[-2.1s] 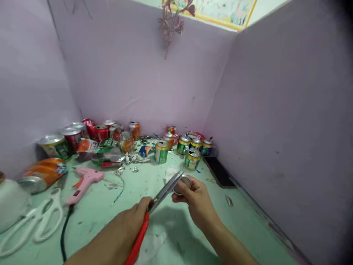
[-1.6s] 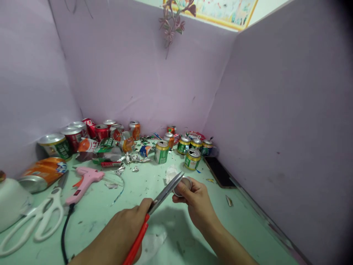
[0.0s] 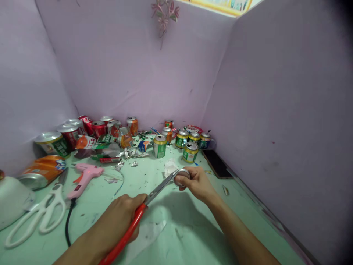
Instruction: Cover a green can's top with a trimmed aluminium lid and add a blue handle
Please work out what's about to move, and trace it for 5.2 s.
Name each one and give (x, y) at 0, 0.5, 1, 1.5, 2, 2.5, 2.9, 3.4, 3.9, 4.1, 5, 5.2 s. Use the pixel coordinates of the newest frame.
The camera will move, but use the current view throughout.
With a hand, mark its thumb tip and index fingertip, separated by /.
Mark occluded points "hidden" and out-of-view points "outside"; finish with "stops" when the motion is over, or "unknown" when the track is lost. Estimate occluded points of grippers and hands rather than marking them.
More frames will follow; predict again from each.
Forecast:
red and green handled scissors: (146, 202) (145, 198) (142, 193) (139, 188) (140, 192) (131, 193) (133, 193) (135, 194) (138, 204) (138, 208) (139, 213) (138, 215)
round aluminium lid: (182, 177) (186, 178) (199, 164) (170, 191) (158, 204) (155, 198) (154, 201) stops
left hand: (139, 215)/(146, 216) (136, 204)/(144, 207) unknown
right hand: (174, 178)/(177, 182) (177, 180)/(180, 183) (189, 169)/(191, 172) (164, 186)/(164, 196) (153, 201)/(151, 210) (152, 202)/(148, 201) (150, 204)/(144, 200) (150, 203)/(144, 202) (151, 204)/(144, 204) (151, 206)/(144, 205) (153, 209)/(146, 206) (153, 211)/(147, 208)

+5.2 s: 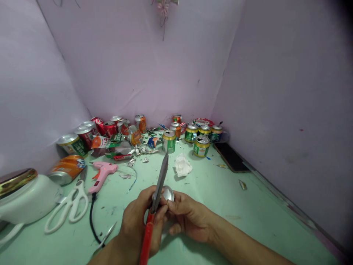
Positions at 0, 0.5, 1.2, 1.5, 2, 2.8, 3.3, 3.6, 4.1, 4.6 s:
red and green handled scissors: (153, 209) (153, 209) (140, 183) (143, 182) (145, 184) (146, 185) (148, 181) (155, 185) (161, 191) (159, 192)
round aluminium lid: (167, 195) (167, 195) (171, 187) (169, 193) (168, 195) (168, 194) (180, 181) (188, 172) (196, 170) (189, 178)
left hand: (162, 206)/(162, 194) (161, 207)/(161, 194) (159, 189)/(150, 179) (163, 191)/(153, 180) (162, 194)/(154, 182) (162, 196)/(155, 183) (159, 188)/(156, 180) (165, 197)/(163, 184) (155, 202)/(165, 185) (153, 204)/(165, 196)
right hand: (167, 205)/(161, 202) (167, 204)/(161, 202) (170, 188)/(169, 191) (165, 196)/(163, 196) (164, 199)/(162, 198) (163, 199)/(161, 198) (174, 180)/(177, 184) (182, 171)/(183, 174) (187, 168)/(189, 171) (182, 178)/(181, 181)

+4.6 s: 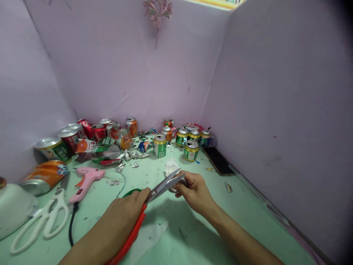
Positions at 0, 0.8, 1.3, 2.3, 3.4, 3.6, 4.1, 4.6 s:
red and green handled scissors: (148, 199) (148, 201) (144, 190) (141, 191) (151, 195) (153, 199) stops
round aluminium lid: (178, 183) (179, 182) (181, 178) (163, 211) (178, 177) (185, 171) (182, 178) (183, 179)
left hand: (140, 212)/(154, 203) (136, 212)/(151, 205) (141, 202)/(144, 202) (153, 204)/(149, 190) (154, 207)/(155, 192) (151, 213)/(155, 191) (145, 214)/(159, 197) (135, 226)/(154, 201)
right hand: (171, 184)/(170, 186) (174, 184)/(173, 186) (173, 179)/(176, 182) (161, 215)/(165, 218) (173, 174)/(175, 176) (178, 170)/(181, 171) (173, 176)/(178, 178) (173, 178)/(180, 182)

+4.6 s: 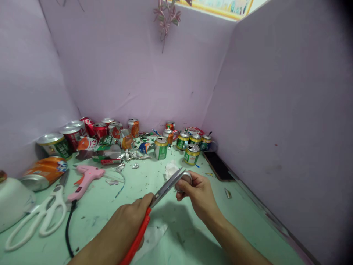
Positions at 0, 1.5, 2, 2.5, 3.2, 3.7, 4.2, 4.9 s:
left hand: (134, 227)/(153, 203) (151, 212)/(157, 206) (152, 217)/(155, 213) (150, 218)/(155, 213) (151, 219)/(155, 213) (151, 219)/(155, 213) (153, 217)/(155, 219) (145, 226)/(159, 215)
right hand: (174, 181)/(180, 185) (181, 174)/(180, 181) (177, 179)/(177, 185) (177, 180)/(177, 185) (177, 179)/(176, 185) (176, 179)/(177, 186) (176, 179)/(178, 187) (175, 184)/(180, 192)

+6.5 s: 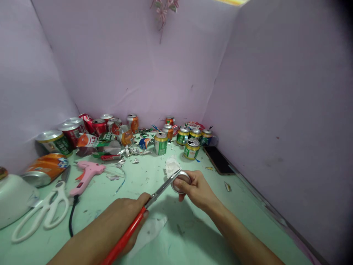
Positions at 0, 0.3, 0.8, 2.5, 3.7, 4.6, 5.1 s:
red and green handled scissors: (147, 205) (147, 201) (149, 204) hidden (149, 201) (147, 200) (136, 188)
round aluminium lid: (180, 181) (180, 180) (183, 182) (182, 181) (176, 190) (179, 181) (183, 176)
left hand: (143, 213)/(149, 209) (141, 208)/(146, 207) (145, 212)/(145, 223) unknown
right hand: (172, 182)/(178, 189) (173, 180)/(178, 187) (176, 184)/(181, 189) (173, 180)/(176, 188) (173, 193)/(171, 201) (170, 185)/(171, 187) (175, 176)/(178, 183)

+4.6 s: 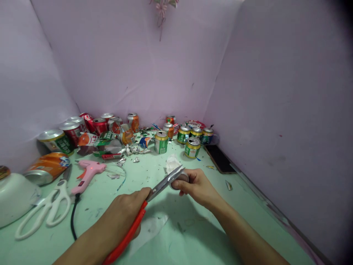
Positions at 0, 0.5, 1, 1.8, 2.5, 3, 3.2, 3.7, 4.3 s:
red and green handled scissors: (148, 199) (137, 187) (144, 193) (148, 196) stops
left hand: (133, 216)/(150, 202) (134, 190)/(139, 188) (149, 201)/(151, 195) (143, 206)/(152, 200) (147, 203)/(150, 200) unknown
right hand: (171, 184)/(172, 186) (176, 175)/(178, 181) (173, 177)/(177, 179) (169, 180)/(175, 185) (171, 179)/(174, 183) (172, 176)/(174, 184) stops

